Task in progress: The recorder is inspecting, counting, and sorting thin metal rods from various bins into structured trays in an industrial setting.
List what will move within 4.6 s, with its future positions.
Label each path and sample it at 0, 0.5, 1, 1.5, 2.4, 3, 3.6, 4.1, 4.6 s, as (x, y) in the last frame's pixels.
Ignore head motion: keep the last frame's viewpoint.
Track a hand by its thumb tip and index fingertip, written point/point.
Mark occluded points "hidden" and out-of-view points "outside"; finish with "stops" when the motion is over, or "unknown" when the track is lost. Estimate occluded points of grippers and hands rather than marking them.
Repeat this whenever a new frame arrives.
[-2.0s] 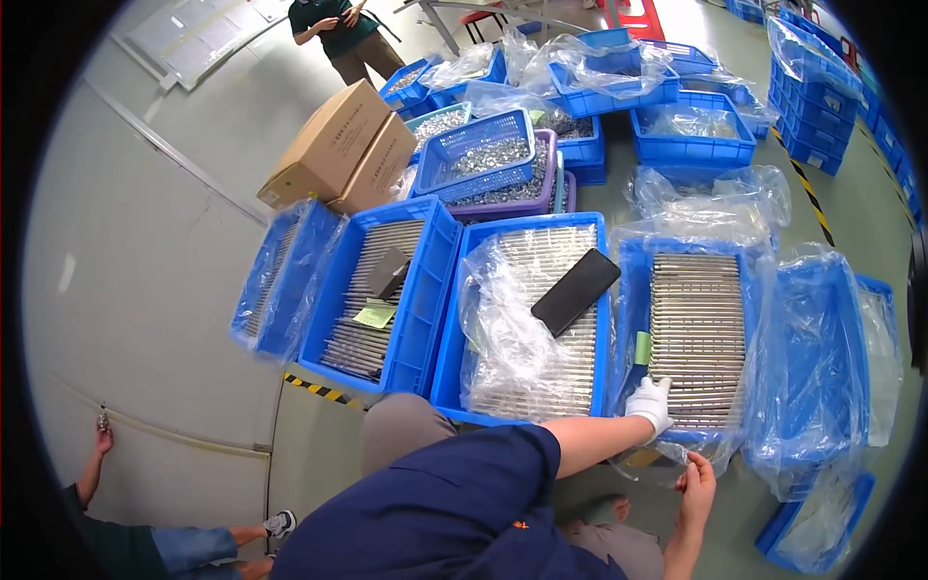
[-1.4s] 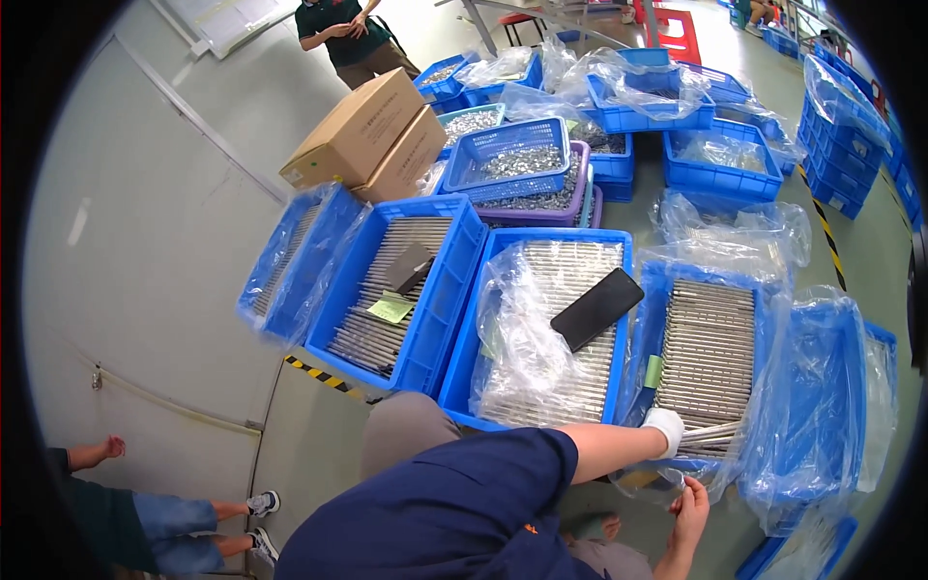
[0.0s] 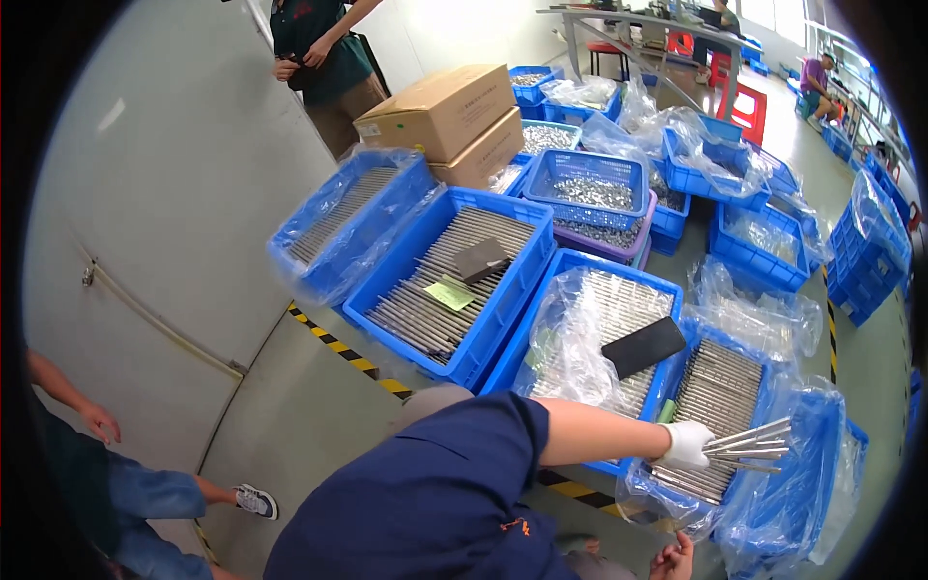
bunch of thin metal rods: (734, 447) (640, 370) (589, 348) (605, 396) (605, 392) (601, 381) (588, 386) (593, 380) (596, 393)
small brass ring: hidden hidden hidden (707, 441) hidden hidden hidden hidden (669, 445)
left hand: (703, 460)/(705, 451) (602, 416)/(627, 400) (570, 405)/(588, 394) (570, 438)/(583, 432) (564, 436)/(577, 431) (569, 433)/(580, 430) (572, 427)/(580, 432) (566, 419)/(570, 417) (562, 437)/(565, 426)
right hand: (670, 549)/(679, 529) (690, 496)/(708, 469) (617, 426)/(629, 412) (711, 448)/(718, 425) (680, 452)/(688, 430) (613, 433)/(615, 423) (560, 453)/(554, 458) (629, 442)/(622, 443) (669, 447)/(670, 437)

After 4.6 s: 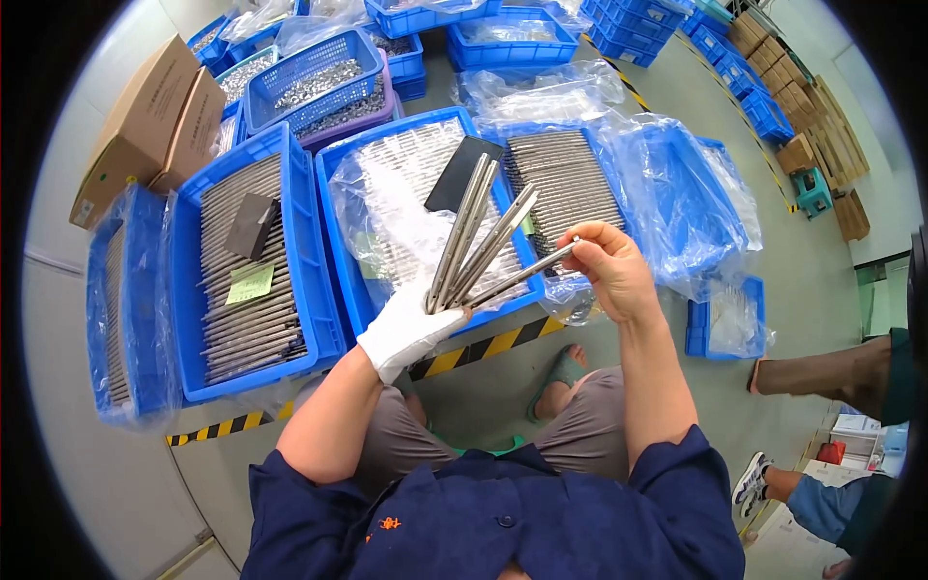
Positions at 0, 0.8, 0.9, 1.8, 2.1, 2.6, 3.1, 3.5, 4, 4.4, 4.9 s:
bunch of thin metal rods: (464, 249) (466, 247) (467, 246) (468, 254) (445, 244) (450, 244) (465, 270) (455, 268) (460, 263) (454, 253) (437, 250)
small brass ring: (576, 241) (576, 239) (577, 241) hidden hidden hidden (550, 213) (543, 240) (516, 307) (493, 362) (466, 425)
left hand: (471, 314)/(462, 303) (473, 313)/(467, 304) (473, 314)/(470, 300) (479, 306)/(479, 301) (463, 301)/(463, 294) (464, 305)/(465, 287) (470, 314)/(462, 315) (457, 315)/(451, 302) (480, 306)/(479, 293) (481, 296)/(478, 282) (460, 284)/(460, 267)
right hand: (579, 242)/(569, 233) (580, 244)/(570, 230) (582, 247)/(572, 232) (487, 297)/(482, 291) (512, 281)/(506, 281) (447, 394)/(443, 398) (562, 218)/(548, 217) (544, 247)/(536, 240) (491, 292)/(482, 285) (487, 317)/(477, 320) (471, 432)/(463, 427)

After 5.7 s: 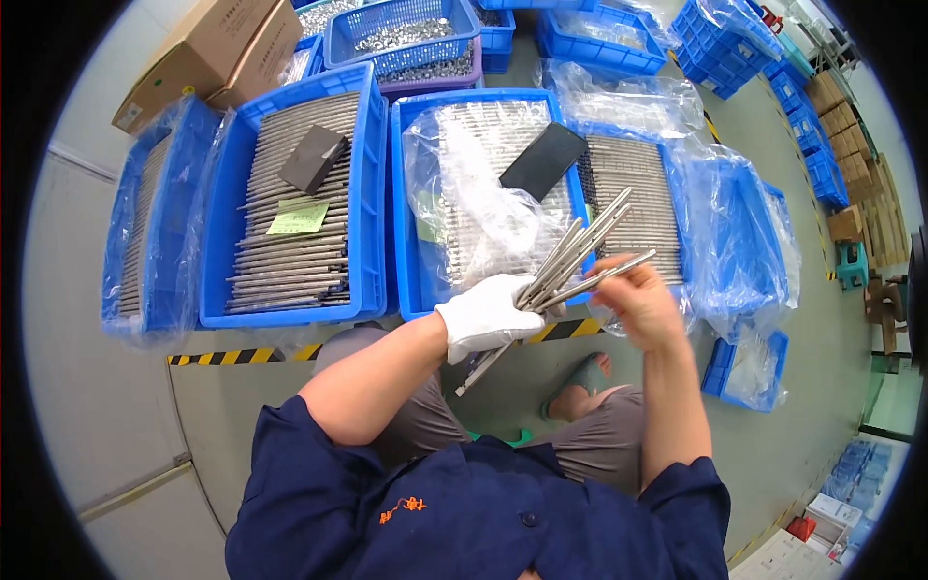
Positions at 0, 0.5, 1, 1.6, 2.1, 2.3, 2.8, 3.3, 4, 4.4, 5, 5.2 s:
bunch of thin metal rods: (554, 278) (550, 269) (543, 249) (529, 262) (552, 294) (547, 298) (535, 284) (512, 246) (497, 256) (549, 310) (545, 309) (549, 300)
small brass ring: hidden hidden hidden hidden (644, 258) hidden hidden hidden hidden (674, 242) hidden hidden
left hand: (543, 327)/(555, 313) (559, 317)/(564, 303) (564, 301)/(567, 281) (524, 316)/(534, 299) (533, 342)/(544, 331) (528, 344)/(539, 333) (542, 308)/(536, 308) (525, 266)/(525, 251) (517, 270)/(527, 254) (555, 343)/(564, 340) (562, 332)/(575, 321) (565, 321)/(588, 283)
right hand: (600, 283)/(596, 268) (580, 283)/(577, 269) (563, 302)/(545, 305) (598, 271)/(591, 264) (646, 263)/(640, 250) (631, 278)/(626, 262) (584, 272)/(573, 261) (538, 296)/(527, 301) (539, 375)/(529, 364) (683, 248)/(666, 235) (597, 288)/(591, 269) (622, 259)/(617, 248)

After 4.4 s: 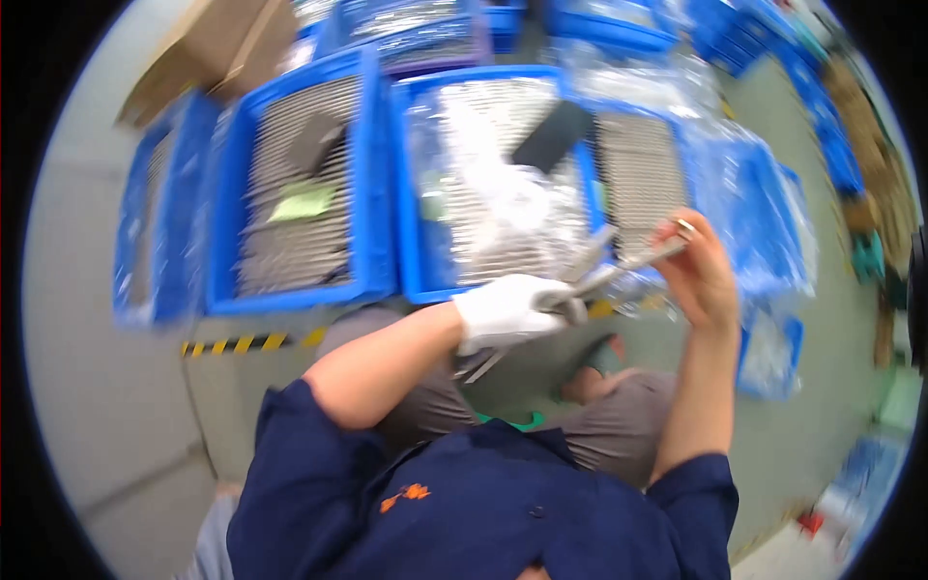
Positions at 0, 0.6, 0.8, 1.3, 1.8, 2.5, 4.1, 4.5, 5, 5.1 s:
bunch of thin metal rods: (558, 294) (557, 293) (561, 283) (567, 246) (507, 254) (574, 291) (167, 192) (174, 196) (171, 207) (172, 209)
left hand: (563, 328)/(574, 325) (572, 317)/(585, 307) (575, 306)/(598, 268) (606, 247)/(598, 258) (503, 210)/(518, 199) (607, 295)/(583, 310) (160, 204)/(166, 189) (161, 221)/(176, 181) (160, 214)/(173, 192) (164, 211)/(171, 197)
right hand: (694, 232)/(676, 219) (607, 273)/(602, 254) (633, 244)/(628, 233) (620, 263)/(596, 273) (562, 380)/(559, 370) (603, 306)/(581, 310) (705, 344)/(712, 343) stops

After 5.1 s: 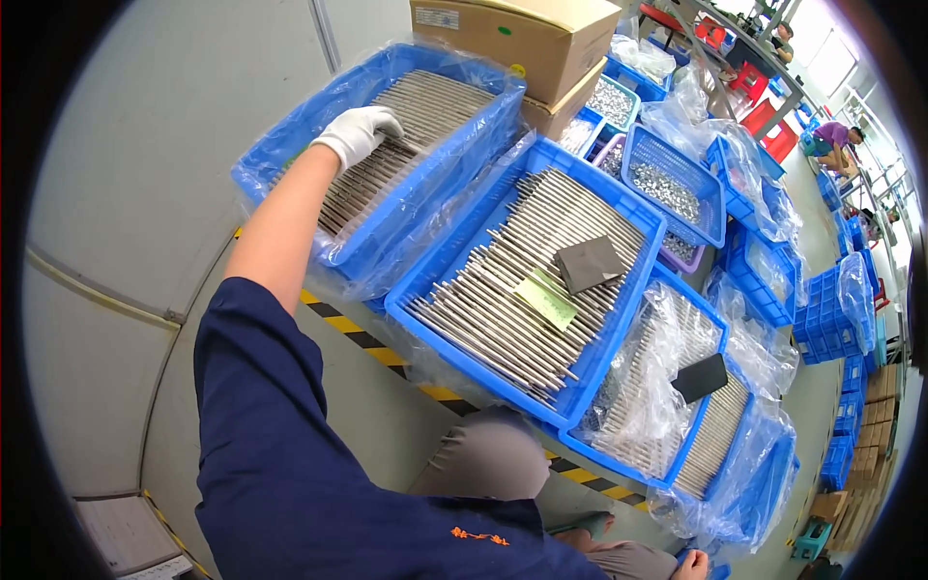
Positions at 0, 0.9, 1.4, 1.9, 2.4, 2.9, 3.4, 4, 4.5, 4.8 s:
right hand: (694, 549)/(695, 551) (683, 548)/(681, 549) (681, 553)/(678, 554) outside unknown

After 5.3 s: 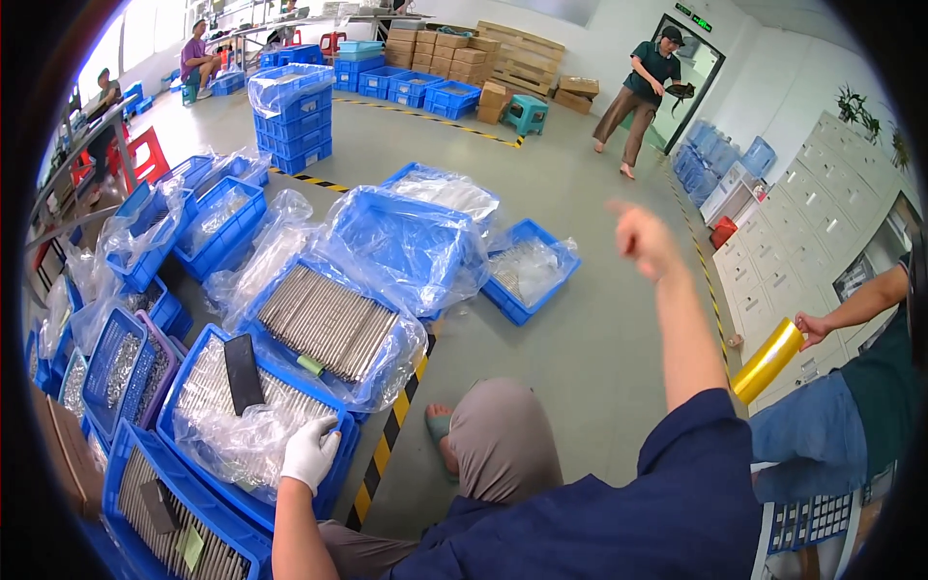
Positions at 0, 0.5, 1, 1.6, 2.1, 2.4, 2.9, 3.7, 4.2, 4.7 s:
left hand: (336, 434)/(333, 421) (338, 436)/(335, 422) (338, 437)/(335, 423) (338, 439)/(336, 425) (338, 440)/(337, 426) (335, 447)/(333, 435) (360, 444)/(358, 430) (351, 394)/(349, 379) (352, 361)/(331, 343) (352, 357)/(334, 348)
right hand: (625, 224)/(614, 219) (517, 376)/(510, 379) (514, 375)/(515, 378) (511, 378)/(516, 380) (509, 377)/(514, 379) (505, 380)/(509, 381) (522, 369)/(519, 371) (402, 405)/(404, 400) (426, 378)/(426, 378) (432, 377)/(430, 376)

